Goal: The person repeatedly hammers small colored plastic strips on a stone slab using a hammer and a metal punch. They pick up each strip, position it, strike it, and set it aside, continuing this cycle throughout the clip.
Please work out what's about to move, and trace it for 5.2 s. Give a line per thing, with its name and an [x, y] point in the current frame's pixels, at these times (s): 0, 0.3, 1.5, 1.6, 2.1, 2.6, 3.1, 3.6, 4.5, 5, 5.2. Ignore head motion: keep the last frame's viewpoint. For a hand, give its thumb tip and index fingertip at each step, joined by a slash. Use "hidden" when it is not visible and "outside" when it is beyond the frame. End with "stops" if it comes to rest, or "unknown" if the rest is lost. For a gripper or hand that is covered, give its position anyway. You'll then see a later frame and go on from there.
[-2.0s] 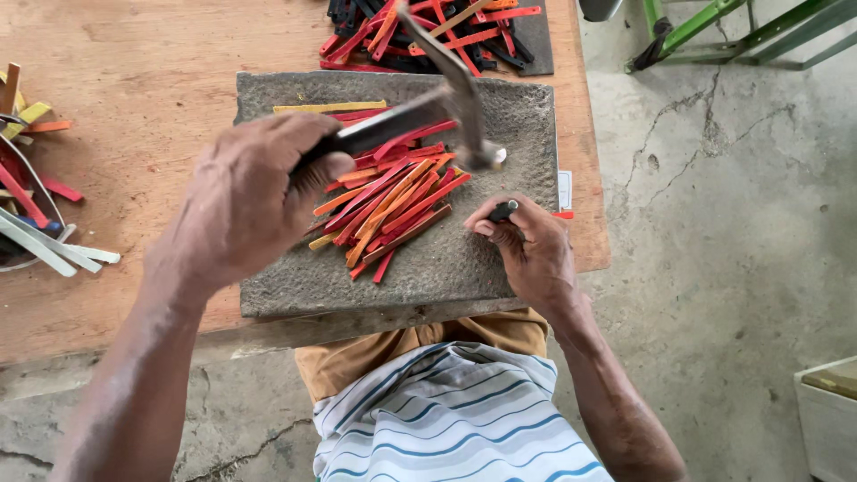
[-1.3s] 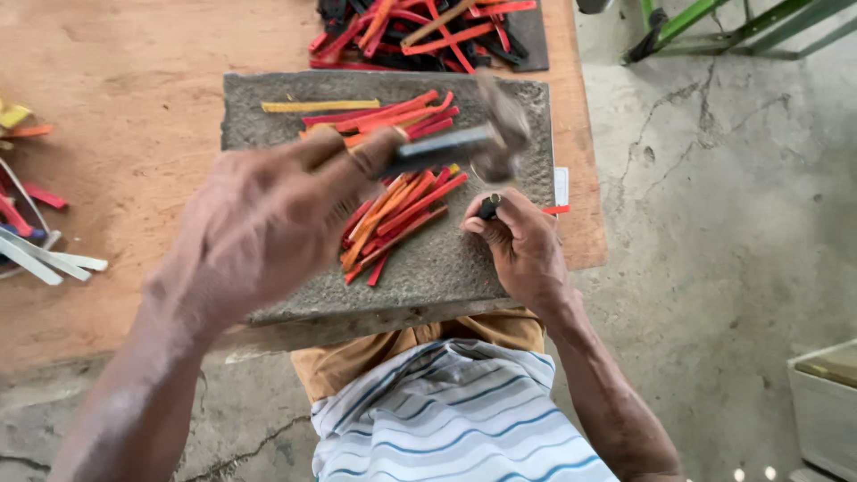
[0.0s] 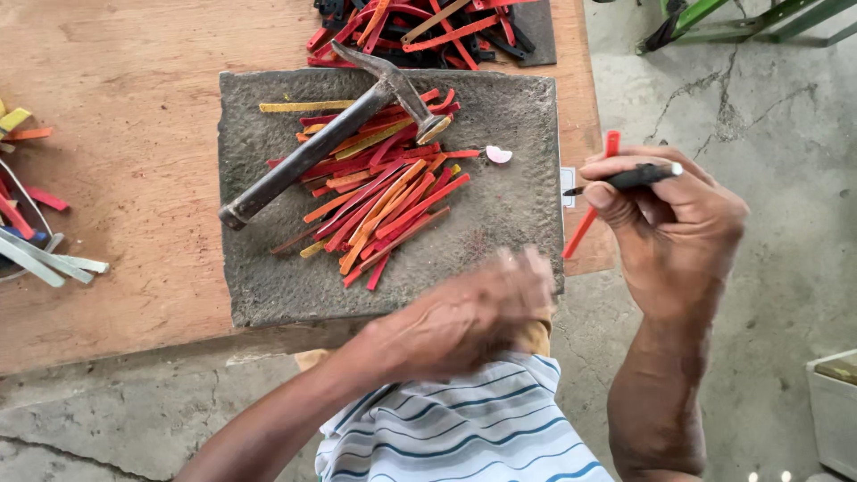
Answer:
metal hammer: [328, 138] [328, 138] [328, 138] [328, 138] [328, 138] [328, 138] [328, 138] [328, 138] [325, 140] [329, 125] [371, 192]
black metal punch: [624, 179] [579, 193] [576, 209] [576, 212] [627, 210] [531, 218] [519, 221] [513, 226] [509, 222] [490, 230] [486, 230]
red plastic strip: [593, 204] [541, 209] [544, 223] [544, 226] [528, 244] [505, 238] [491, 234] [484, 235] [474, 239] [543, 225] [543, 230]
left hand: [538, 329]/[545, 259] [503, 269]/[485, 228] [476, 259]/[495, 215] [477, 250]/[486, 215] [464, 246]/[486, 226] [475, 248]/[474, 236] [443, 260]/[461, 224] [437, 250]/[452, 219] [330, 159]/[310, 140] [332, 154]/[318, 132] [361, 203]/[352, 184]
right hand: [589, 186]/[601, 168] [546, 194]/[553, 177] [558, 207]/[556, 197] [559, 209]/[556, 199] [602, 206]/[606, 197] [509, 226]/[507, 216] [497, 230]/[495, 218] [489, 235]/[486, 221] [486, 229]/[483, 226] [470, 240]/[469, 228] [465, 239]/[467, 232]

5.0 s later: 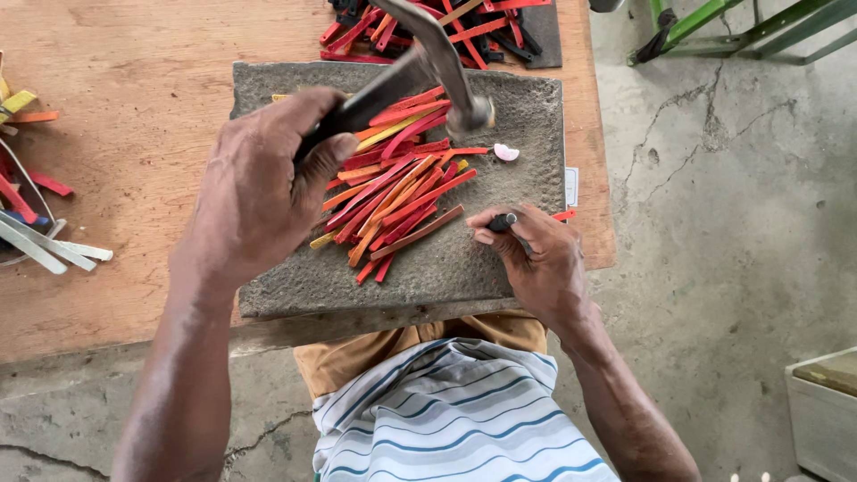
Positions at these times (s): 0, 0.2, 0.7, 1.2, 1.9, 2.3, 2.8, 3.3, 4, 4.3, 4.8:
metal hammer: [356, 110] [397, 177] [415, 156] [425, 187] [365, 145] [371, 134] stops
black metal punch: [499, 224] [496, 224] [501, 222] [499, 222] [526, 202] [564, 208] [578, 210] [572, 204] [570, 206] [575, 205] [552, 209]
red plastic strip: [557, 217] [557, 220] [555, 218] [557, 217] [498, 228] [530, 234] [471, 30] stops
brown plastic strip: [418, 232] [418, 232] [418, 232] [418, 232] [418, 232] [418, 232] [418, 232] [461, 206] [513, 211] stops
left hand: [352, 142]/[338, 120] [379, 192]/[370, 173] [406, 168]/[430, 121] [402, 187]/[411, 156] [361, 152]/[358, 126] [492, 235]/[500, 221] [456, 76]/[456, 67] [433, 227]/[436, 220] [478, 235]/[495, 211] [490, 230]/[497, 192] [484, 229]/[493, 179]
right hand: [480, 234]/[479, 222] [475, 233]/[477, 226] [478, 232]/[476, 230] [480, 230]/[481, 230] [516, 204]/[503, 206] [549, 209]/[545, 203] [559, 211]/[551, 207] [553, 209]/[546, 202] [550, 212]/[551, 201] [552, 211]/[554, 200] [533, 217]/[533, 204]

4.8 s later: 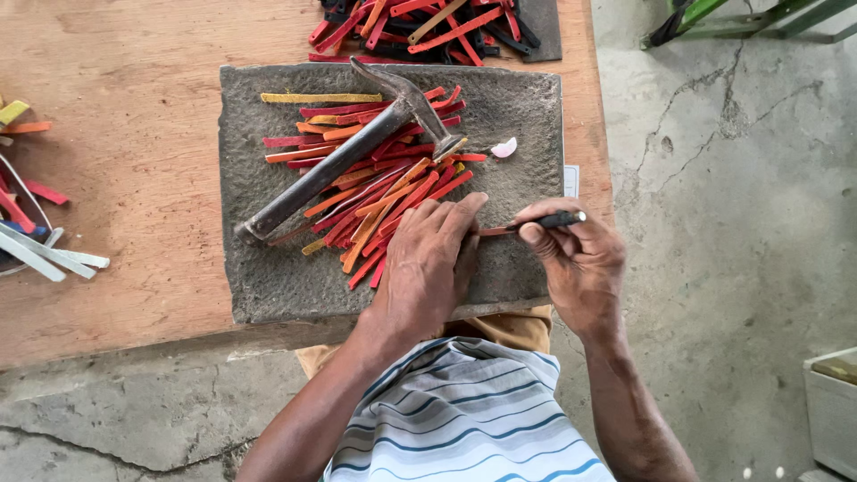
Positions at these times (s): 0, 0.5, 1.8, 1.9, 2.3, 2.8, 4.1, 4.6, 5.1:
metal hammer: [345, 155] [345, 155] [344, 150] [351, 149] [410, 237] [429, 229] [343, 137] [326, 131] [326, 131]
black metal punch: [544, 222] [521, 222] [497, 234] [498, 235] [492, 238] [494, 243] [514, 217] [529, 232] [572, 212]
brown plastic strip: [498, 232] [489, 236] [548, 229] [550, 230] hidden hidden [479, 242] [485, 245] [526, 218]
left hand: [473, 243]/[481, 193] [432, 244]/[445, 189] [332, 170]/[324, 147] [343, 172]/[326, 148] [383, 247]/[433, 189] [381, 230]/[448, 174] [338, 158]/[334, 114] [451, 246]/[469, 234] [511, 269]/[498, 224]
right hand: [524, 231]/[524, 217] [499, 231]/[500, 220] [473, 243]/[476, 231] [474, 244]/[474, 231] [471, 248]/[470, 240] [473, 247]/[475, 242] [495, 224]/[489, 219] [501, 252]/[498, 247] [556, 216]/[549, 204]

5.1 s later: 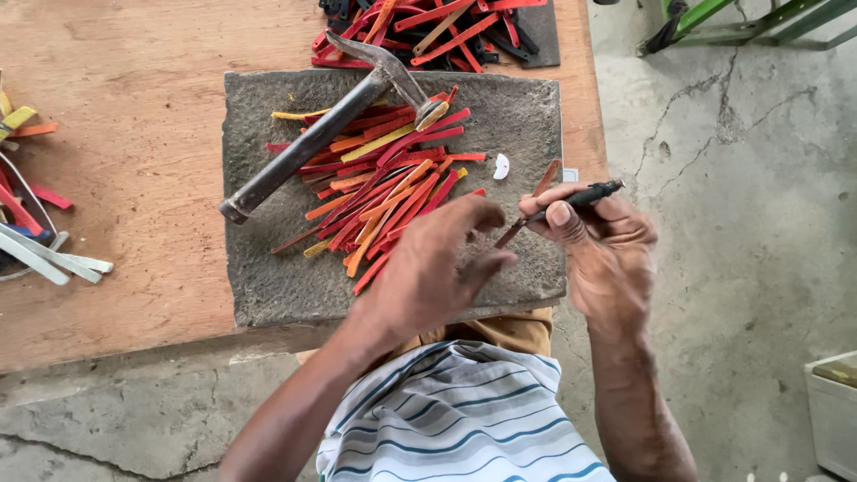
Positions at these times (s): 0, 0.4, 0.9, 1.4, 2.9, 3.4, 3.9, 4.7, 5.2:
metal hammer: [325, 127] [325, 127] [325, 127] [325, 127] [334, 121] [325, 94] [417, 175] [447, 121] [380, 146]
black metal punch: [573, 202] [606, 210] [546, 230] [518, 227] [519, 222] [516, 223] stops
brown plastic strip: [528, 208] [536, 222] [503, 242] [485, 243] [487, 239] [482, 239] [567, 241] [559, 232] [559, 226]
left hand: [513, 260]/[499, 215] [482, 248]/[504, 226] [464, 253]/[495, 212] [457, 255]/[467, 182] [336, 142]/[321, 119] [330, 117]/[305, 106] [413, 211]/[448, 118] [415, 161]/[467, 84] [376, 161]/[396, 110]
right hand: [557, 207]/[550, 194] [591, 220]/[583, 203] [526, 239]/[521, 227] [496, 236]/[496, 223] [495, 232]/[497, 223] [490, 231]/[496, 221] [483, 235]/[484, 224] [484, 233]/[486, 227] [487, 227]/[487, 225]

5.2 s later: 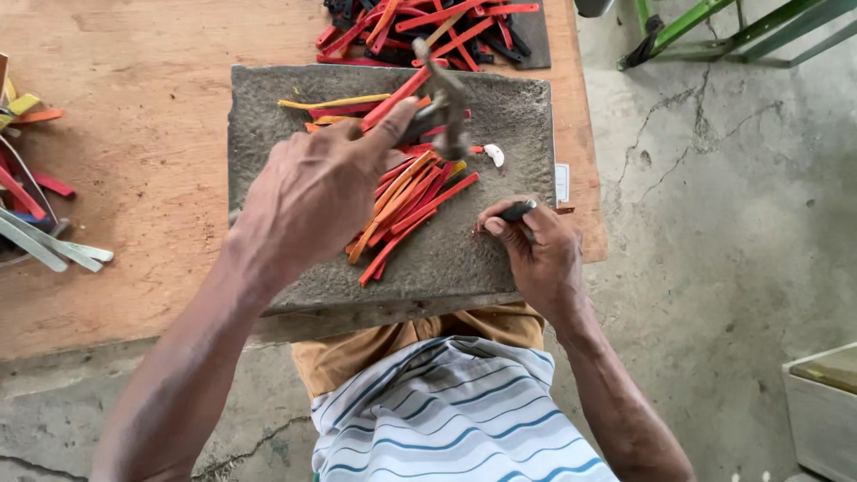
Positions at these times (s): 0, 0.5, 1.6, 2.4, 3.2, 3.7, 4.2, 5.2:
metal hammer: [386, 139] [343, 133] stops
black metal punch: [512, 213] [538, 204] [581, 210] [599, 217] [535, 205] [523, 210] [520, 213] [510, 212]
brown plastic strip: [564, 210] [497, 219] [422, 3] stops
red plastic strip: [435, 202] hidden [459, 199] [517, 211] [506, 220] [497, 218] [495, 221] [482, 226]
left hand: [381, 154]/[402, 105] [462, 207]/[472, 194] [434, 204]/[441, 195] [488, 218]/[498, 202] [475, 237]/[489, 212] [468, 267]/[481, 225] [471, 268]/[481, 230] [320, 149]/[309, 141]
right hand: [488, 220]/[488, 217] [519, 205]/[515, 204] [562, 206]/[561, 201] [579, 214]/[579, 206] [516, 210]/[517, 201] [499, 217]/[500, 206] [495, 219]/[497, 208] [487, 221]/[490, 209]

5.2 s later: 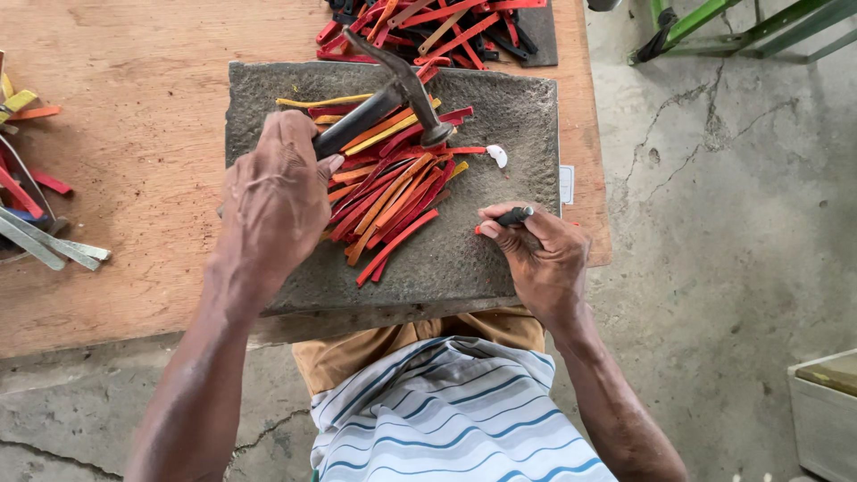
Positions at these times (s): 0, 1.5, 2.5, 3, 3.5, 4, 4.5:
metal hammer: [337, 135] [419, 135] [421, 124] [389, 126] [394, 38] [375, 125] [339, 134]
black metal punch: [510, 217] [510, 220] [514, 218] [520, 212] [515, 217] [517, 213] [528, 209]
red plastic strip: [482, 230] [564, 215] [563, 212] [563, 211] [560, 213] [557, 214] [502, 224]
left hand: [320, 149]/[308, 141] [365, 162]/[427, 122] [381, 158]/[433, 89] [369, 147]/[388, 90] [404, 190]/[409, 60] [368, 148]/[381, 99] [463, 239]/[477, 215]
right hand: [486, 225]/[490, 213] [483, 227]/[487, 222] [487, 227]/[490, 224] [492, 219]/[491, 214] [488, 224]/[487, 217] [489, 220]/[488, 220] [506, 211]/[504, 210]

